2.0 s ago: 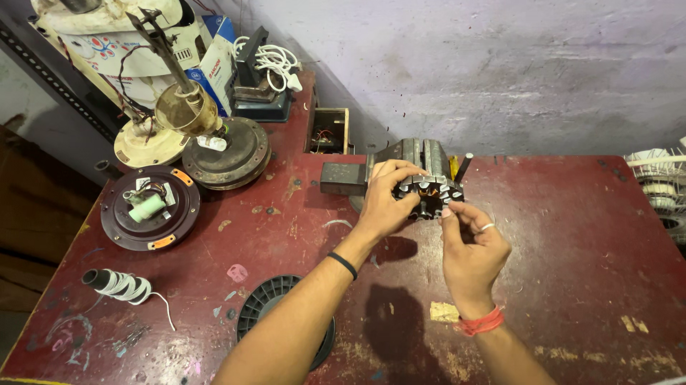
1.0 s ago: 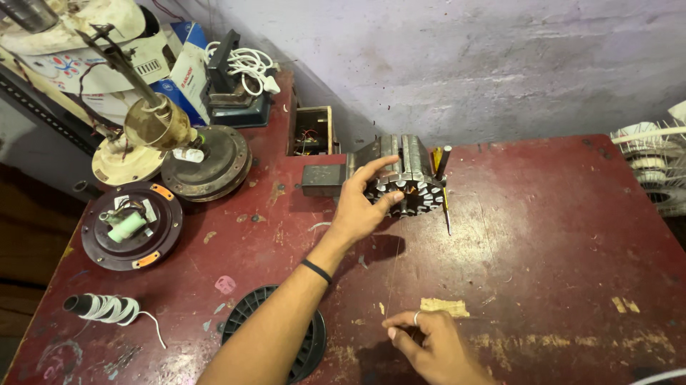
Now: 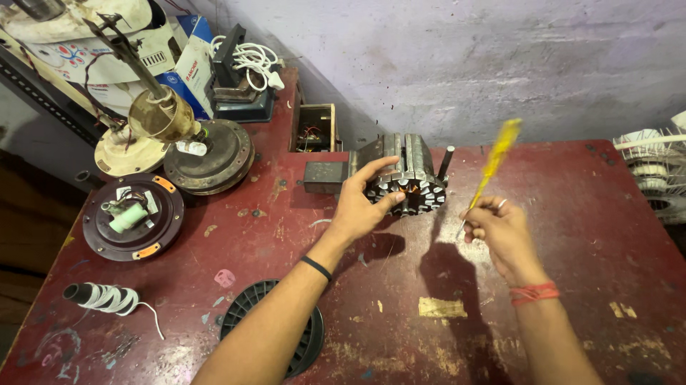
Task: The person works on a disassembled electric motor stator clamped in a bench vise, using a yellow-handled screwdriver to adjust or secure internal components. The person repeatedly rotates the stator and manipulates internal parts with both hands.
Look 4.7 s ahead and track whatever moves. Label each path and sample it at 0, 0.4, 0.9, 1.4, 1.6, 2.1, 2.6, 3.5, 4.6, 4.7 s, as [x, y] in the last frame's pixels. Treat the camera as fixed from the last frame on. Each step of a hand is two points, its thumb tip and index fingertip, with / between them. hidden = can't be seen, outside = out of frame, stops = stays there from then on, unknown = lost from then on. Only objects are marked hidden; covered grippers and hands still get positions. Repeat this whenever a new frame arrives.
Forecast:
yellow-handled screwdriver: [488, 174] [504, 145] [429, 144] [407, 130] [430, 147] [500, 159] [483, 234] [461, 297] stops
left hand: [403, 199]/[398, 159] [401, 199]/[395, 161] [396, 195]/[391, 163] [396, 195]/[392, 164] [398, 193]/[393, 164] [392, 192]/[390, 165] [394, 190]/[394, 164] [387, 197]/[399, 171] [403, 207]/[401, 199] [403, 204]/[401, 194]
right hand: [467, 213]/[469, 208] [438, 175]/[436, 167] [406, 178]/[413, 176] [399, 168]/[414, 176] [406, 175]/[411, 176] [441, 175]/[434, 177] [475, 253]/[482, 267] [427, 224]/[427, 235] [416, 214]/[415, 209] [416, 201]/[415, 198]

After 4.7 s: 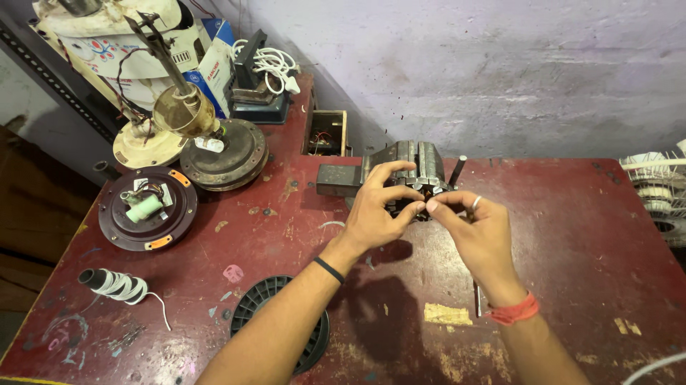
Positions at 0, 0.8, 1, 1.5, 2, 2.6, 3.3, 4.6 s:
left hand: [421, 207]/[420, 197] [411, 191]/[416, 170] [409, 194]/[415, 169] [401, 203]/[416, 169] [402, 203]/[413, 179] [408, 200]/[411, 182] [418, 203]/[409, 184] [394, 201]/[412, 172]
right hand: [434, 205]/[432, 202] [429, 175]/[433, 169] [437, 193]/[443, 189] [428, 206]/[421, 215] [419, 208]/[415, 217] [425, 227]/[420, 230] [408, 279]/[405, 286] [423, 208]/[416, 209]

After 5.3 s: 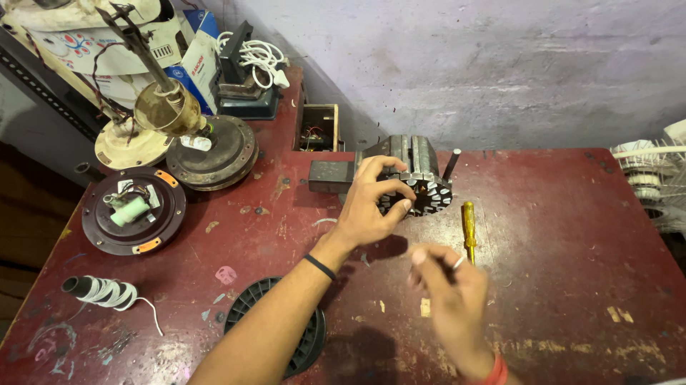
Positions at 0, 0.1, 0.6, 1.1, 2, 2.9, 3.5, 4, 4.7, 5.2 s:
black spool of copper wire: [273, 326] [273, 326] [273, 326] [273, 326] [273, 326] [273, 326] [267, 305] [260, 281] [280, 325] [280, 326]
left hand: [406, 206]/[407, 199] [407, 203]/[406, 193] [409, 189]/[395, 176] [400, 193]/[405, 171] [393, 196]/[399, 171] [327, 354]/[330, 245] [228, 329]/[242, 250] [271, 291]/[224, 236] [328, 336]/[261, 272] [399, 193]/[419, 166]
right hand: [420, 260]/[411, 255] [432, 230]/[426, 230] [438, 200]/[432, 205] [436, 202]/[431, 206] [393, 315]/[391, 318] [411, 347]/[401, 347] [451, 288]/[445, 295] [456, 348]/[461, 354] [491, 271]/[493, 267] [426, 213]/[428, 204]

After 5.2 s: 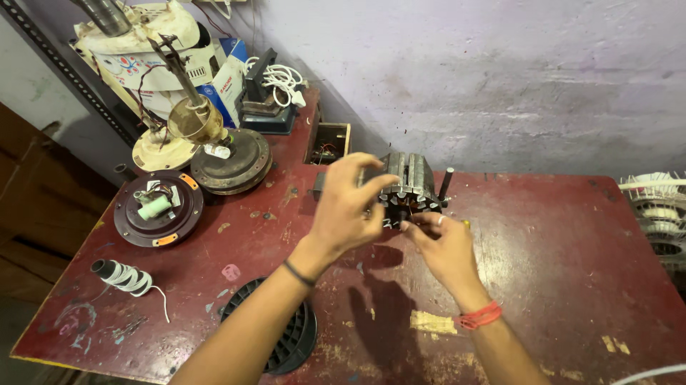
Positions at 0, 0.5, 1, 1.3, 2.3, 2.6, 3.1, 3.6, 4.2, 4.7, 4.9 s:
left hand: [374, 203]/[391, 179] [404, 227]/[398, 205] [397, 204]/[384, 203] [391, 197]/[372, 205] [412, 234]/[397, 253] [413, 252]/[396, 269] [405, 286]/[391, 298] [400, 306]/[394, 316] [404, 317]/[403, 329] [397, 256]/[414, 264] [401, 218]/[416, 230]
right hand: [406, 225]/[411, 217] [399, 254]/[400, 257] [406, 187]/[406, 179] [402, 168]/[407, 166] [403, 168]/[411, 168] [405, 175]/[406, 164] [405, 182]/[404, 173] [418, 192]/[424, 170] [406, 229]/[400, 222] [410, 260]/[404, 255] [402, 296]/[395, 291]

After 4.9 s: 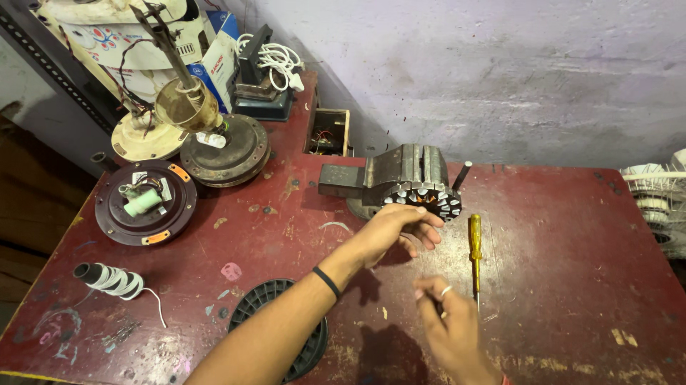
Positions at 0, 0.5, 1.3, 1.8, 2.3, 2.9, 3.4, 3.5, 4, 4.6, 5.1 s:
left hand: [420, 215]/[436, 227] [430, 316]/[435, 331] [424, 228]/[431, 232] [418, 344]/[422, 348] [428, 222]/[420, 208] [418, 203]/[406, 200] [413, 204]/[413, 172] [408, 205]/[413, 171] [405, 209]/[414, 173] [407, 217]/[422, 173] [407, 215]/[420, 173]
right hand: [422, 297]/[414, 291] [445, 230]/[433, 221] [413, 315]/[404, 312] [430, 227]/[424, 216] [430, 273]/[429, 261] [441, 194]/[442, 183] [430, 176]/[433, 170] [431, 176]/[435, 169] [438, 197]/[451, 194] [423, 207]/[434, 200] [416, 207]/[422, 193]

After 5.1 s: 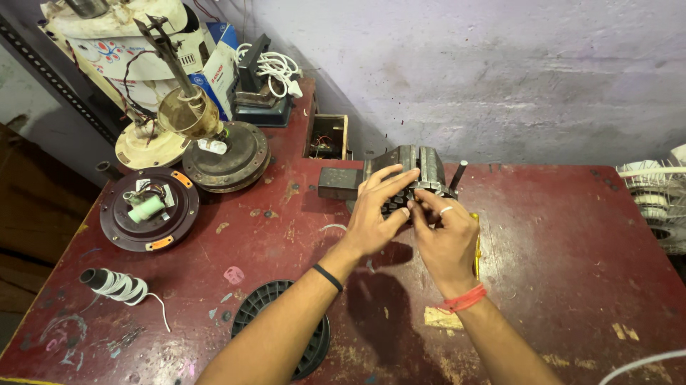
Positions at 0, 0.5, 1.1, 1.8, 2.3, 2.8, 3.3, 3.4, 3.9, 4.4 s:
left hand: [406, 214]/[417, 172] [408, 210]/[415, 172] [408, 206]/[415, 176] [403, 199]/[419, 180] [405, 201]/[412, 186] [413, 203]/[418, 177] [414, 200]/[414, 174] [413, 201]/[414, 176] [412, 201]/[416, 177] [415, 218]/[422, 210]
right hand: [414, 206]/[419, 192] [416, 205]/[420, 199] [417, 216]/[422, 207] [416, 225]/[421, 216] [409, 246]/[412, 237] [396, 291]/[395, 284] [403, 298]/[413, 295] [436, 258]/[438, 262] [424, 225]/[418, 221] [408, 317]/[404, 316]

